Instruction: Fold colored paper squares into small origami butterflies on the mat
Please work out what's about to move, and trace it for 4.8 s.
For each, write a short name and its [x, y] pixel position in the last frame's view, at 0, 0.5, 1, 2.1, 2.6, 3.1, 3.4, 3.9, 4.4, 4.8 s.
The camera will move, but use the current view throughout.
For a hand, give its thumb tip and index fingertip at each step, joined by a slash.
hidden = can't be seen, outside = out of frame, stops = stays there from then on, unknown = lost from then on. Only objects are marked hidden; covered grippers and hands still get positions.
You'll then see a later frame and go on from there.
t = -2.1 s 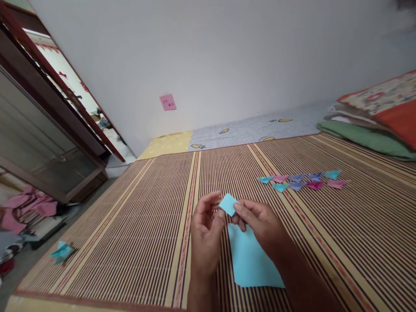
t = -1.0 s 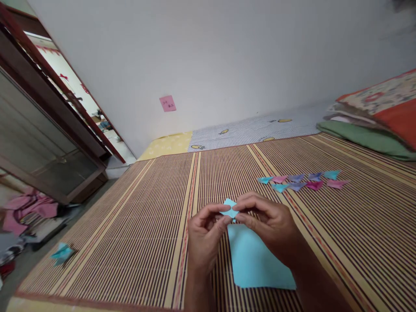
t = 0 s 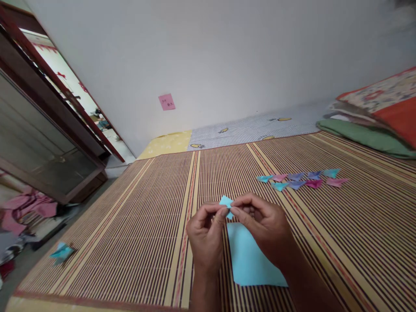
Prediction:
small folded light blue paper: [227, 205] [225, 202] [235, 207] [239, 210] [237, 208] [239, 209] [238, 208] [238, 212] [242, 215] [243, 217]
left hand: [225, 207]/[226, 210] [223, 209]/[224, 209] [236, 218]/[236, 211] [245, 221]/[248, 214] [239, 217]/[246, 216] [242, 219]/[248, 215] [239, 220]/[247, 214] [238, 222]/[248, 223] [242, 222]/[249, 224] [242, 223]/[248, 223]
right hand: [232, 208]/[233, 211] [231, 208]/[230, 208] [240, 204]/[238, 204] [247, 207]/[247, 207] [243, 210]/[245, 210] [246, 212]/[247, 211] [246, 212]/[247, 213] [243, 217]/[245, 217] [247, 219]/[251, 222] [246, 209]/[249, 221]

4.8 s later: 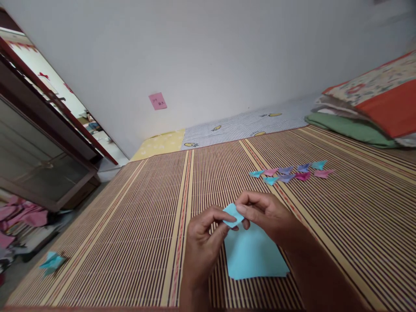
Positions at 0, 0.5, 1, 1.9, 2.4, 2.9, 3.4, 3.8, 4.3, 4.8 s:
small folded light blue paper: [233, 214] [230, 211] [231, 210] [219, 202] [217, 202] [219, 205] stops
left hand: [232, 220]/[238, 220] [234, 218]/[234, 220] [233, 216]/[235, 218] [220, 207]/[218, 206] [216, 206]/[216, 205] [218, 206]/[215, 210] [218, 207]/[217, 211] [219, 206]/[211, 209] [217, 205]/[218, 214] [220, 207]/[218, 213]
right hand: [236, 206]/[239, 218] [233, 212]/[234, 215] [235, 211]/[240, 208] [225, 207]/[225, 211] [224, 205]/[225, 209] [225, 206]/[227, 212] [226, 207]/[228, 210] [225, 205]/[229, 208] [225, 206]/[231, 208] [224, 207]/[230, 211]

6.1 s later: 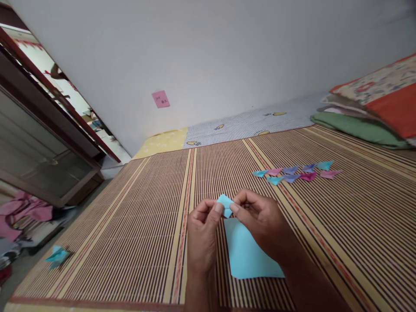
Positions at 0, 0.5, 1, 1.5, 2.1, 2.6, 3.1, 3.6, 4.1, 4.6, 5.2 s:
small folded light blue paper: [225, 205] [221, 212] [233, 215] [227, 210] [214, 208] [223, 210] [216, 209] [214, 208] [215, 207] [217, 207] [219, 205]
left hand: [222, 203]/[223, 209] [218, 203]/[221, 216] [230, 202]/[240, 210] [226, 203]/[232, 213] [214, 201]/[218, 210] [222, 203]/[231, 209] [219, 203]/[222, 209] [211, 201]/[215, 210] [214, 203]/[219, 209] [216, 202]/[222, 209] [217, 202]/[226, 210]
right hand: [230, 204]/[236, 215] [231, 200]/[228, 208] [235, 205]/[234, 212] [239, 198]/[233, 191] [226, 213]/[216, 222] [230, 204]/[225, 210] [227, 215]/[212, 213] [224, 212]/[218, 216] [223, 210]/[217, 215] [225, 209]/[219, 215] [227, 207]/[226, 213]

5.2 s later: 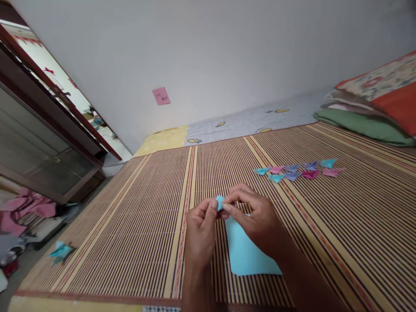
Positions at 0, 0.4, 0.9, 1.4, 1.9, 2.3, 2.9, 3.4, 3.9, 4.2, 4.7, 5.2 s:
small folded light blue paper: [220, 203] [221, 204] [222, 201] [221, 198] [224, 204] [225, 211] [220, 205] [220, 204] [225, 201] [225, 203] [226, 205] [222, 203]
left hand: [217, 199]/[227, 207] [226, 203]/[232, 202] [224, 200]/[230, 203] [220, 199]/[226, 200] [221, 204]/[231, 201] [227, 212]/[236, 204] [219, 205]/[226, 210] [220, 204]/[225, 209] [224, 205]/[228, 206] [222, 204]/[229, 213] [225, 206]/[233, 215] [221, 203]/[225, 212]
right hand: [227, 204]/[227, 211] [229, 203]/[230, 209] [230, 204]/[230, 208] [223, 201]/[227, 204] [229, 204]/[228, 206] [233, 213]/[237, 222] [225, 215]/[227, 220] [225, 209]/[227, 218] [233, 206]/[238, 216] [230, 209]/[235, 216] [229, 208]/[237, 221] [229, 206]/[235, 218]

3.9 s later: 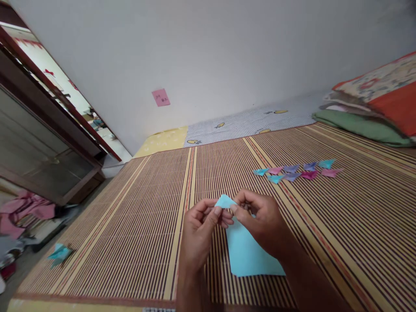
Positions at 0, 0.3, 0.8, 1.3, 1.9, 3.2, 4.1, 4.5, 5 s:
small folded light blue paper: [225, 202] [225, 204] [226, 206] [222, 204] [223, 201] [229, 202] [235, 201] [227, 196] [226, 201]
left hand: [224, 205]/[227, 207] [222, 205]/[229, 213] [225, 207]/[232, 216] [220, 204]/[225, 213] [222, 202]/[227, 208] [224, 202]/[224, 204] [233, 201]/[232, 204] [226, 199]/[223, 198] [221, 199]/[221, 197]
right hand: [232, 207]/[237, 217] [229, 210]/[235, 217] [228, 209]/[237, 221] [229, 206]/[235, 219] [230, 202]/[235, 212] [231, 208]/[226, 203] [237, 201]/[236, 210] [236, 202]/[231, 196] [234, 201]/[234, 208]

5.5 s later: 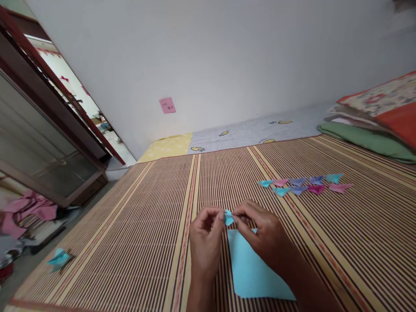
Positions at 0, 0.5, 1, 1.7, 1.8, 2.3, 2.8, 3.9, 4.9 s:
left hand: [223, 211]/[225, 216] [224, 213]/[230, 218] [226, 211]/[230, 217] [220, 210]/[227, 213] [218, 211]/[226, 213] [230, 216]/[228, 218] [231, 217]/[230, 221] [231, 221]/[238, 224] [232, 222]/[240, 223]
right hand: [236, 215]/[236, 224] [235, 217]/[228, 218] [236, 216]/[227, 219] [240, 214]/[232, 219] [240, 214]/[233, 220] [239, 216]/[232, 221] [237, 217]/[232, 221] [241, 218]/[240, 225] [245, 220]/[239, 222]

